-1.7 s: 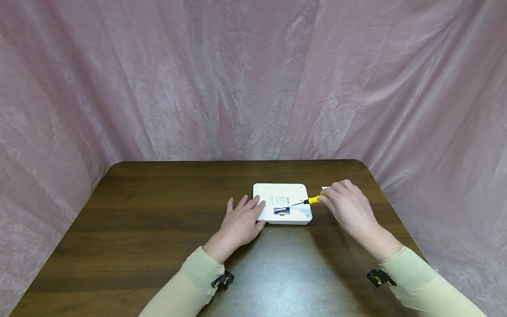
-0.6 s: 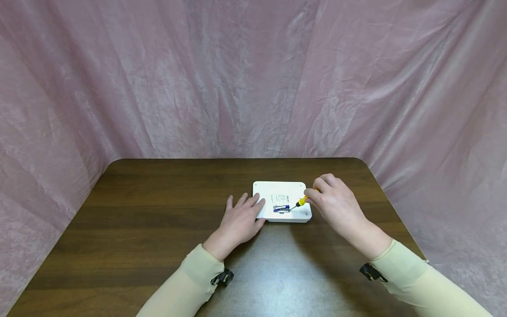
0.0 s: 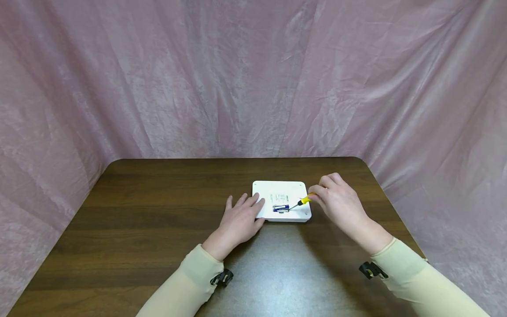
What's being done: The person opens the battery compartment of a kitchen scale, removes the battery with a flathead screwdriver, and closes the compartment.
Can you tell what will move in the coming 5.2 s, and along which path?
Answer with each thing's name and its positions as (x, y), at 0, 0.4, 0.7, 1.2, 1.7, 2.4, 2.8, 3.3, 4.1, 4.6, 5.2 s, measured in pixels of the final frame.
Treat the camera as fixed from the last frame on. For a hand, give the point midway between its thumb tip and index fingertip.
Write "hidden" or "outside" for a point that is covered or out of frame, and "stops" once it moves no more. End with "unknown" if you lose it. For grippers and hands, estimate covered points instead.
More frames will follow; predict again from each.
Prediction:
yellow-handled flathead screwdriver: (304, 201) (307, 200) (308, 200) (309, 201) (310, 202) (310, 203) (309, 204) (308, 204) (310, 206) (310, 207) (319, 205)
right hand: (307, 195) (312, 195) (313, 196) (313, 197) (315, 199) (314, 202) (315, 201) (314, 201) (316, 203) (316, 205) (324, 207)

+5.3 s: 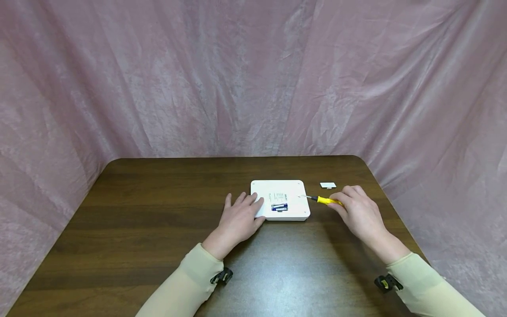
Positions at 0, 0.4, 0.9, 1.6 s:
yellow-handled flathead screwdriver: (321, 200) (329, 194) (338, 189) hidden
right hand: (326, 203) (334, 199) (343, 194) unknown

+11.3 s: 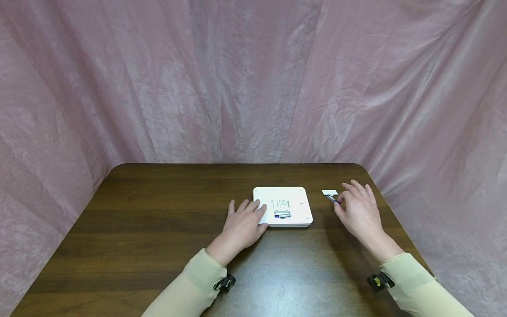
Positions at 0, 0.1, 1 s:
blue and silver battery: (334, 200) (337, 200) (348, 201)
right hand: (335, 204) (338, 204) (349, 204)

